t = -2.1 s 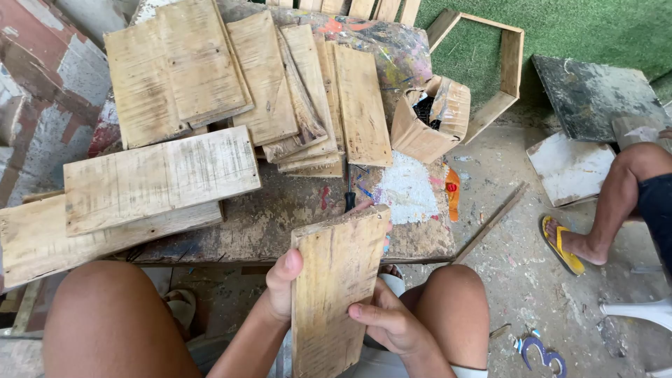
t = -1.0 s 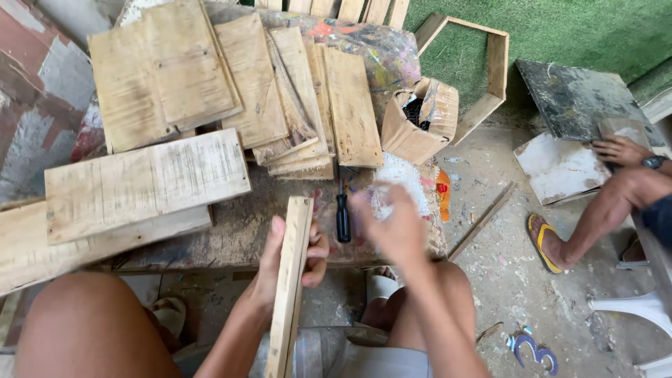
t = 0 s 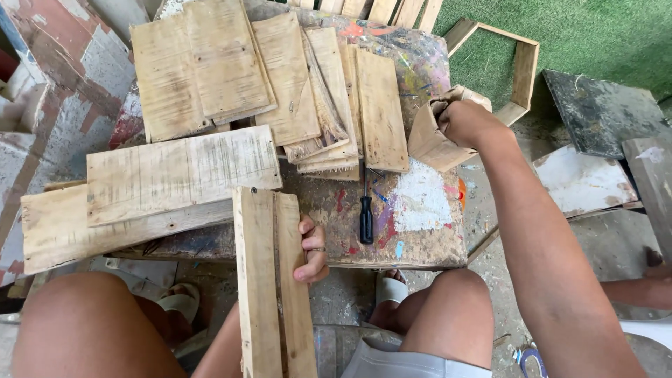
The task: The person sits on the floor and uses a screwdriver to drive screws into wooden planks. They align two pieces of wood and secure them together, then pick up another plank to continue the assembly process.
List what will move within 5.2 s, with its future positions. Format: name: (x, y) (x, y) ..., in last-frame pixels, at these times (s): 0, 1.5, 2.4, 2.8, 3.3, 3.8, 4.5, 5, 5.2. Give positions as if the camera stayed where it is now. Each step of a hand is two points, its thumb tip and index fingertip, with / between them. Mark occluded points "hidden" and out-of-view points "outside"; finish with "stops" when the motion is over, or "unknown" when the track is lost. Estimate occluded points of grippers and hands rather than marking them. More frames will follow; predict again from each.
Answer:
joined pair of wooden planks: (273, 289) (310, 302) (309, 304) (316, 307) (384, 324) (398, 330) (348, 328) (337, 321) (337, 320)
small black screw: hidden (371, 231) (372, 234) (372, 233) hidden hidden (393, 242) (376, 244) (371, 244)
left hand: (264, 232)/(299, 226) (317, 244)/(363, 244) (330, 244)/(369, 254) (329, 245)/(365, 255) (412, 269)/(389, 262) (406, 267)/(395, 257) (357, 283)/(356, 298) (342, 266)/(341, 269) (342, 264)/(339, 274)
right hand: (443, 129)/(438, 131) (373, 244)/(382, 229) (376, 243)/(383, 233) (379, 239)/(378, 239) (401, 267)/(406, 238) (421, 259)/(425, 240) (405, 240)/(423, 240) (383, 246)/(401, 237) (376, 247)/(395, 240)

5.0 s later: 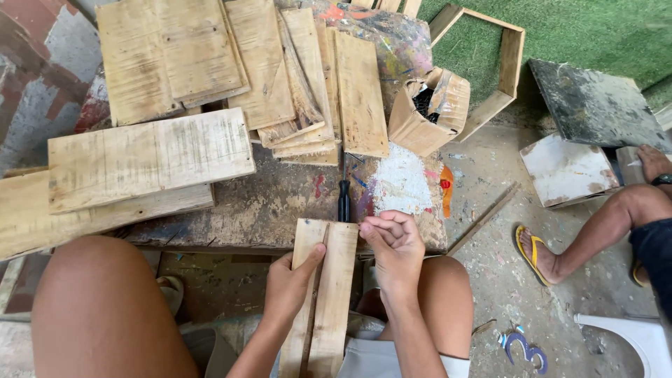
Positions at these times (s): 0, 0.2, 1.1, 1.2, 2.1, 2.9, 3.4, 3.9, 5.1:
joined pair of wooden planks: (318, 302) (318, 301) (311, 286) (312, 286) (335, 291) (335, 297) (348, 300) (347, 301) (350, 295)
small black screw: (357, 226) (352, 225) (329, 198) (328, 198) (325, 201) (336, 205) (332, 206) (331, 204) hidden
left hand: (322, 247)/(323, 252) (322, 246)/(320, 257) (291, 225)/(295, 231) (294, 226)/(309, 246) (316, 232)/(332, 245) (327, 228)/(325, 260) (326, 232)/(330, 259) (323, 236)/(329, 245) (332, 209)/(329, 206)
right hand: (364, 228)/(382, 218) (357, 229)/(376, 221) (332, 203)/(335, 196) (338, 203)/(341, 194) (329, 199)/(329, 196) (339, 204)/(335, 200) (337, 205)/(333, 198) (336, 203)/(337, 203) (346, 216)/(328, 192)

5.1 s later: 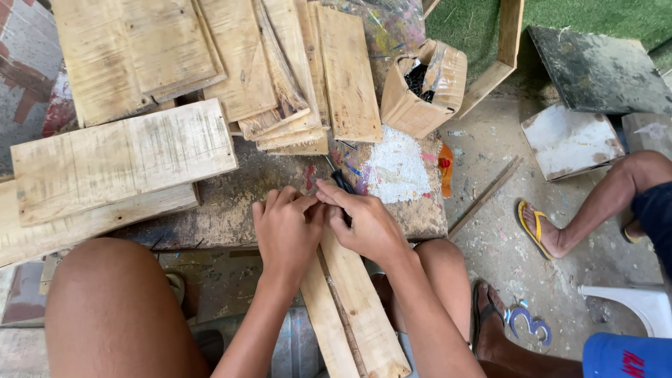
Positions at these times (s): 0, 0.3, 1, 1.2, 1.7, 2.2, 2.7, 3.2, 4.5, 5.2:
black-handled screwdriver: (339, 177) (339, 177) (375, 187) (363, 191) (357, 191) (344, 185) (341, 174) (337, 181) (336, 179) (346, 184)
right hand: (334, 209)/(314, 185) (346, 211)/(321, 183) (391, 188)/(375, 179) (378, 192)/(364, 184) (371, 192)/(357, 187) (346, 164)/(357, 167) (332, 157)/(339, 154) (334, 178)/(327, 159) (336, 185)/(314, 159) (350, 186)/(323, 148)

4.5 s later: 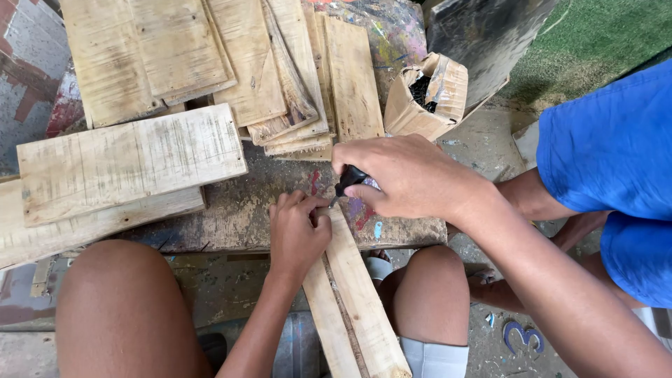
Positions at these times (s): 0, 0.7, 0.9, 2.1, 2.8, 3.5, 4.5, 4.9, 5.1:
black-handled screwdriver: (345, 185) (354, 189) (353, 185) (349, 189) (353, 193) (354, 195) (348, 202) (357, 191) (349, 185)
left hand: (321, 217)/(329, 207) (319, 217)/(328, 207) (320, 217)/(328, 207) (321, 218)/(328, 208) (321, 220)/(328, 210) (298, 218)/(311, 198) (332, 239)/(281, 201) stops
right hand: (350, 190)/(328, 164) (363, 192)/(336, 155) (362, 190)/(336, 171) (344, 196)/(346, 162) (361, 199)/(341, 169) (379, 196)/(348, 175) (378, 206)/(356, 191) (366, 203)/(363, 177) (338, 195)/(359, 183)

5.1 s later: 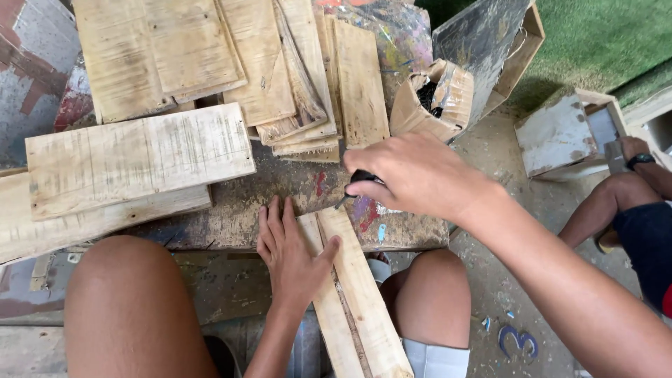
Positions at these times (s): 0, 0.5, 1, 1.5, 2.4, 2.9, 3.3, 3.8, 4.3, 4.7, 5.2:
joined pair of wooden planks: (352, 298) (350, 298) (351, 298) (350, 288) (352, 292) (338, 294) (320, 296) (322, 292) (322, 291) (320, 290) (319, 286)
black-handled screwdriver: (356, 184) (358, 188) (331, 171) (362, 175) (346, 151) (366, 186) (354, 190) (355, 188) (356, 184) (356, 180) (358, 177)
left hand: (337, 238)/(289, 199) (339, 236)/(291, 198) (336, 238)/(301, 203) (335, 236)/(311, 207) (338, 239)/(315, 207) (332, 278)/(325, 265) (313, 277)/(290, 256) (314, 275)/(299, 254) (314, 272)/(296, 252) (313, 274)/(290, 254) (312, 275)/(280, 261)
right hand: (345, 193)/(366, 182) (343, 181)/(372, 166) (317, 156)/(328, 177) (373, 124)/(356, 157) (331, 124)/(323, 152) (381, 190)/(372, 178) (341, 177)/(380, 170) (356, 211)/(355, 173) (357, 195)/(366, 172) (356, 188)/(364, 170) (344, 177)/(368, 149)

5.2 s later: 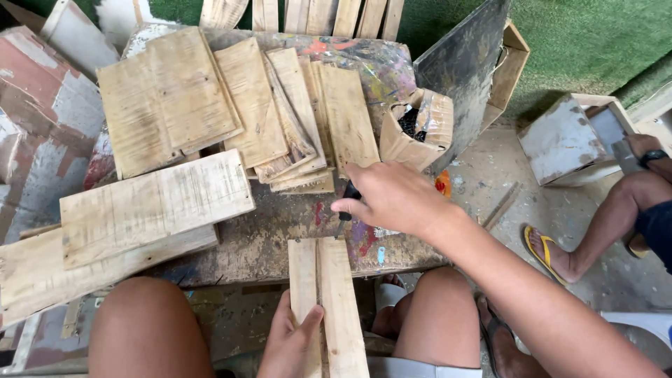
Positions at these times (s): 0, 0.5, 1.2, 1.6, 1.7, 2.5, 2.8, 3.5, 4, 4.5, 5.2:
black-handled screwdriver: (348, 208) (345, 218) (340, 218) (347, 221) (345, 220) (342, 209) (347, 214) (350, 219) (340, 213) (350, 209) (344, 208)
left hand: (318, 304)/(288, 293) (318, 302)/(288, 293) (319, 302)/(307, 284) (318, 305)/(310, 286) (319, 305)/(310, 285) (318, 304)/(310, 284) (319, 304)/(312, 287) (319, 303)/(312, 285) (318, 306)/(304, 287) (320, 305)/(314, 286) (318, 304)/(313, 285)
right hand: (333, 209)/(355, 182) (328, 232)/(355, 210) (342, 225)/(346, 212) (363, 205)/(357, 209) (360, 204)/(359, 208) (364, 195)/(351, 198) (347, 221)/(371, 203) (377, 204)/(372, 205) (366, 197)/(341, 208) (346, 179)/(375, 197) (333, 196)/(371, 198)

